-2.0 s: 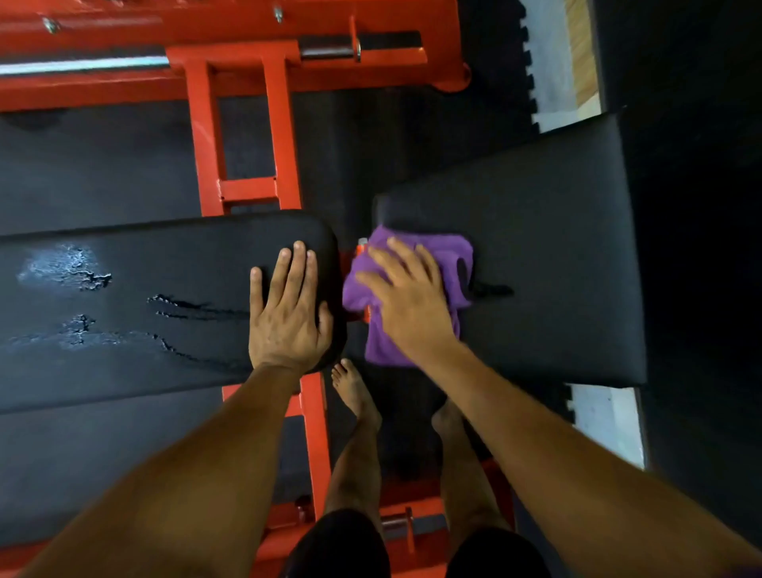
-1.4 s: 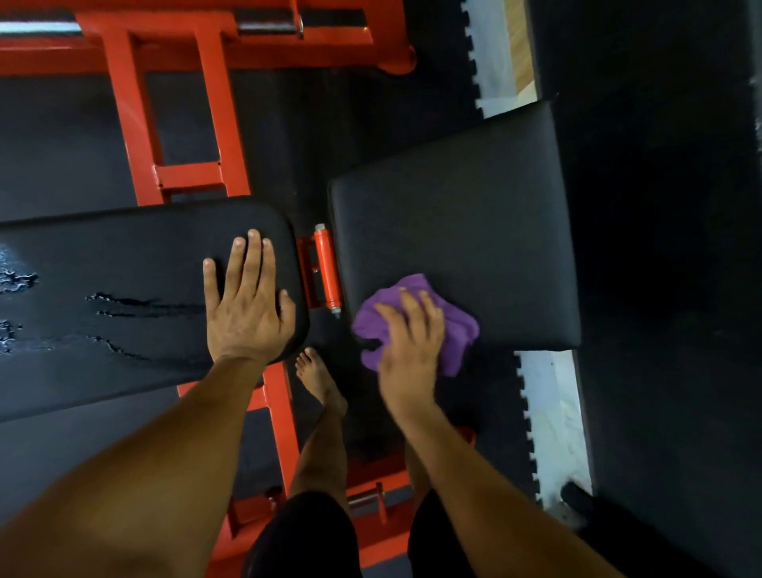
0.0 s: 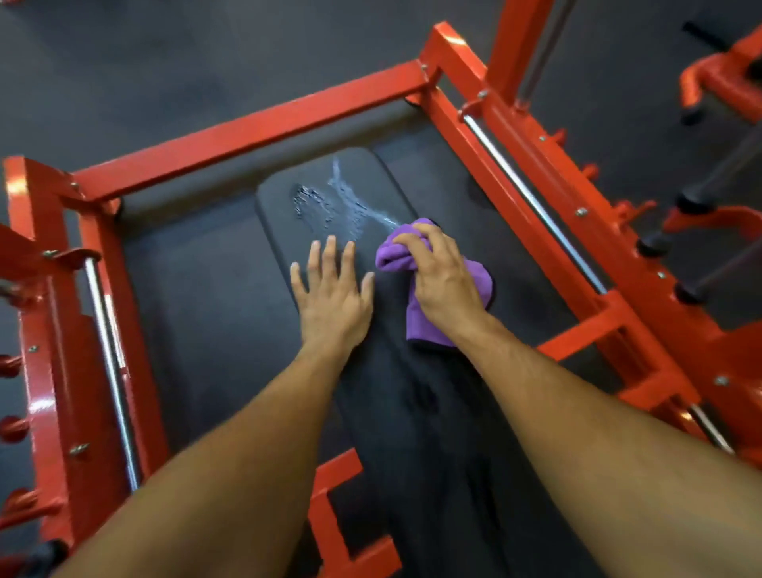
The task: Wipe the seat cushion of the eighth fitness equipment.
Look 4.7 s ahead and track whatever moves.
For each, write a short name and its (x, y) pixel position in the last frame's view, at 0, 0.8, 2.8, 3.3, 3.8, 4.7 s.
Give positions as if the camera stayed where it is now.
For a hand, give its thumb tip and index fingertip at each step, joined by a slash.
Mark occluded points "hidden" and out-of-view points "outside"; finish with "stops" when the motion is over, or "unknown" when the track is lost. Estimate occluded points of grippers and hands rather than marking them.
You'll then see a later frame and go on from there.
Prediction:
purple cleaning cloth: (431, 284) (422, 262) (398, 189) (403, 185) (408, 181) (416, 191)
left hand: (365, 280)/(346, 253) (377, 301)/(347, 269) (383, 265)/(356, 234) (383, 272)/(357, 239) (378, 264)/(352, 235) (377, 265)/(351, 238)
right hand: (417, 271)/(403, 248) (396, 263)/(388, 236) (375, 161)/(376, 147) unknown

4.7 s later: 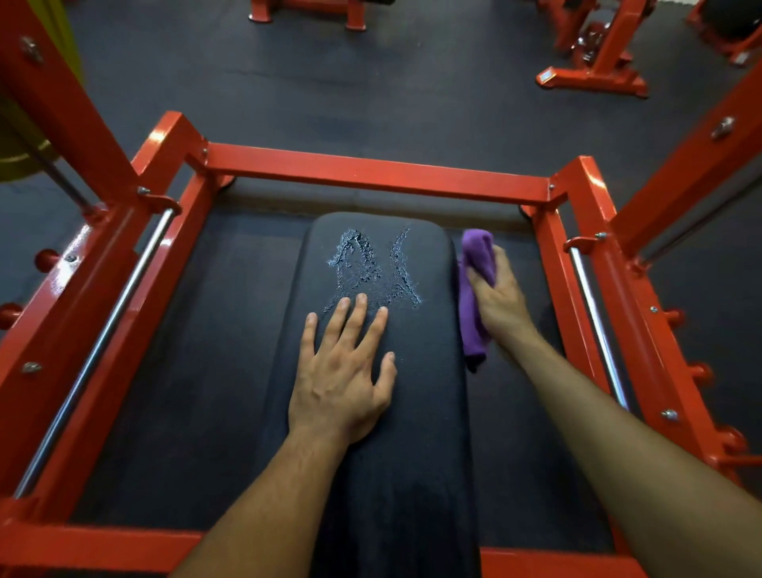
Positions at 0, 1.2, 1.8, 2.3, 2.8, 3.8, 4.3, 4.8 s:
purple cleaning cloth: (474, 294) (471, 334) (348, 212) (464, 244) (343, 218) (440, 285) (439, 249) (440, 283)
left hand: (386, 354)/(375, 308) (384, 355)/(376, 308) (385, 356)/(376, 310) (385, 356)/(375, 310) (384, 355)/(376, 311) (379, 381)/(367, 324) (354, 392)/(352, 341) (351, 394)/(351, 344)
right hand: (465, 273)/(467, 252) (463, 313)/(461, 295) (335, 206)/(331, 204) (435, 222)/(426, 209) (319, 212)/(319, 207) (413, 298)/(416, 258) (419, 257)/(416, 230) (439, 282)/(421, 253)

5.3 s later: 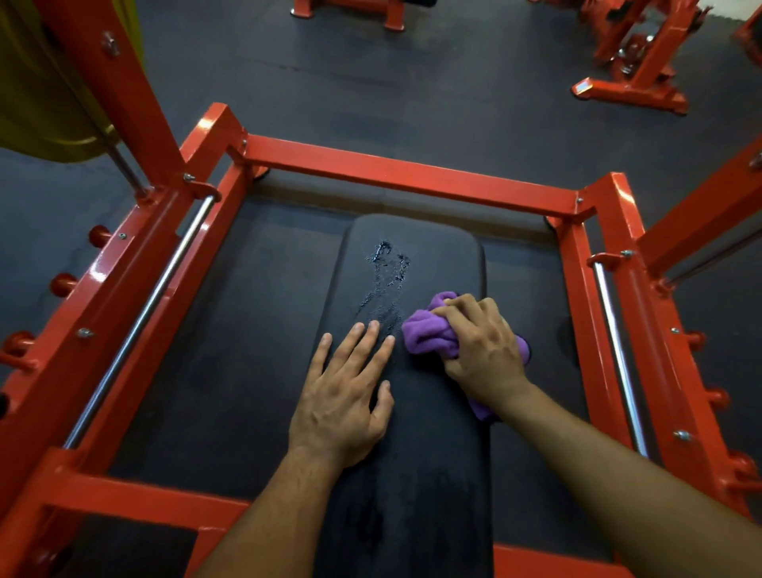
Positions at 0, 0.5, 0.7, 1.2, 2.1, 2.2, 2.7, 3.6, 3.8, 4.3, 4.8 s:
purple cleaning cloth: (456, 343) (461, 344) (461, 284) (399, 311) (414, 260) (412, 260) (360, 236) (341, 284) (341, 294) (406, 260) (472, 415)
left hand: (382, 384)/(384, 336) (384, 414)/(374, 361) (381, 414)/(376, 364) (379, 416)/(375, 364) (378, 416)/(374, 365) (384, 420)/(375, 365) (380, 417)/(373, 364) stops
right hand: (451, 346)/(442, 315) (457, 345)/(439, 313) (448, 260)/(443, 238) (380, 311)/(366, 292) (389, 249)/(382, 227) (388, 250)/(384, 228) (326, 230)/(334, 219) (302, 309)/(319, 293) (303, 312)/(323, 292) (400, 246)/(407, 240) (460, 421)/(467, 384)

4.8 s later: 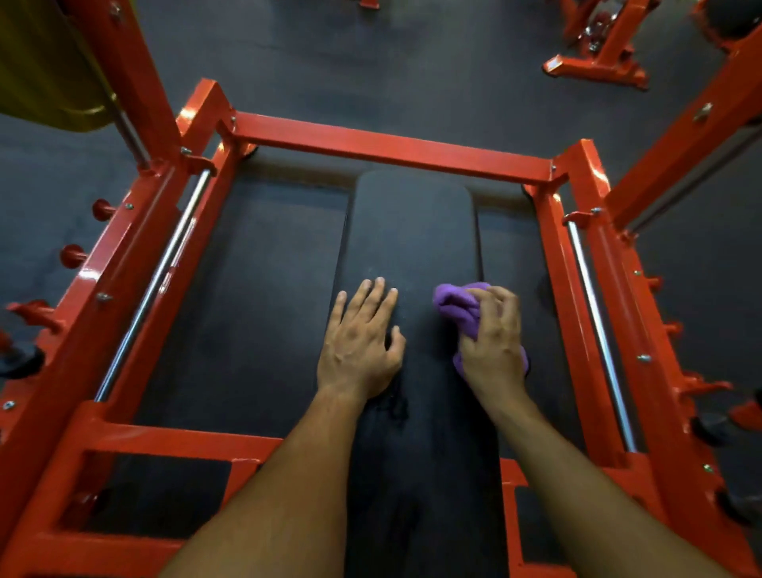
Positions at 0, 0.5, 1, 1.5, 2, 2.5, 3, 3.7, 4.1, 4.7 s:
purple cleaning cloth: (474, 322) (472, 324) (468, 339) (466, 352) (467, 409) (491, 376) (399, 282) (403, 325) (355, 268) (353, 309)
left hand: (394, 329)/(389, 289) (400, 329)/(391, 289) (393, 350)/(387, 312) (390, 350)/(389, 313) (382, 372)/(377, 329) (380, 428)/(368, 384) (375, 423)/(365, 381) (370, 445)/(365, 395) (372, 437)/(356, 379) (372, 468)/(357, 406)
right hand: (464, 328)/(469, 297) (450, 325)/(462, 294) (433, 359)/(446, 317) (440, 345)/(440, 319) (444, 401)/(446, 363) (476, 346)/(476, 315) (363, 276)/(369, 254) (398, 331)/(370, 303) (351, 269)/(318, 256) (324, 320)/(315, 306)

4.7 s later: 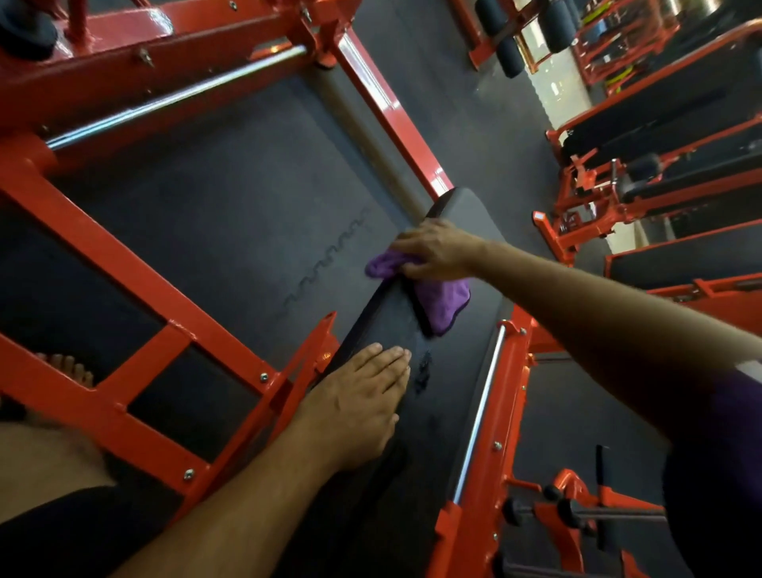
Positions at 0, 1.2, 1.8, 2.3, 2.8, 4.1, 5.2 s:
purple cleaning cloth: (426, 280) (439, 349) (490, 404) (459, 413) (440, 495) (454, 444) (433, 514)
left hand: (403, 408)/(416, 355) (380, 421)/(393, 388) (381, 426)/(389, 374) (396, 429)/(402, 371) (410, 431)/(409, 368) (426, 419)/(426, 360) (424, 418)/(423, 359)
right hand: (401, 271)/(388, 253) (430, 349)/(427, 318) (502, 391)/(503, 354) (458, 404)/(478, 378) (439, 476)/(461, 441) (466, 419)/(467, 406) (446, 476)/(446, 457)

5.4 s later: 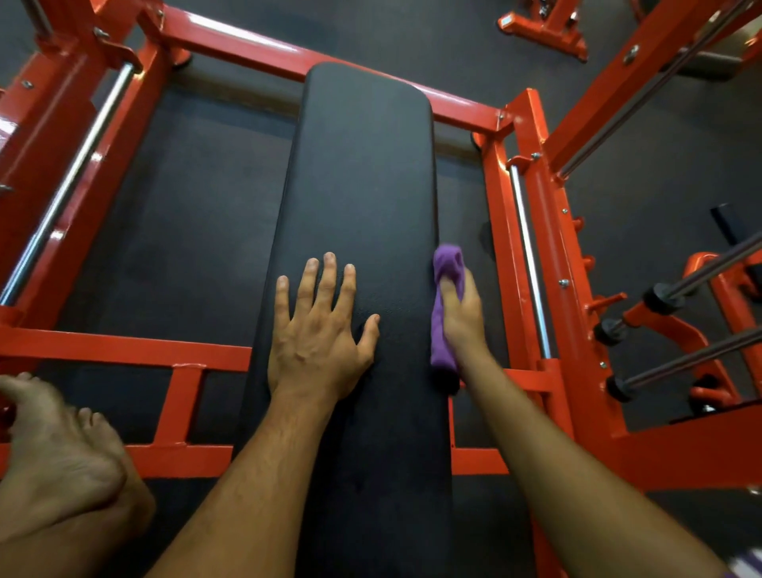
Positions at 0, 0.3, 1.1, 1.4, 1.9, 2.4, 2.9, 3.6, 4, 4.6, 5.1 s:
purple cleaning cloth: (445, 313) (444, 295) (431, 428) (437, 425) (437, 546) (445, 437) (471, 503) (322, 294) (345, 264) (357, 317) (399, 330)
left hand: (371, 314)/(342, 263) (372, 315)/(345, 260) (409, 402)/(394, 340) (384, 452)/(369, 369) (387, 453)/(363, 376) (384, 451)/(359, 375) (343, 430)/(325, 358) (331, 431)/(309, 366) stops
right hand: (444, 278)/(448, 264) (441, 260)/(449, 244) (441, 401)/(452, 367) (438, 404)/(447, 367) (461, 497)/(464, 468) (453, 401)/(457, 379) (473, 446)/(473, 412) (290, 305)/(277, 283) (313, 261)/(307, 232) (363, 311)/(307, 309) (380, 329)/(373, 285)

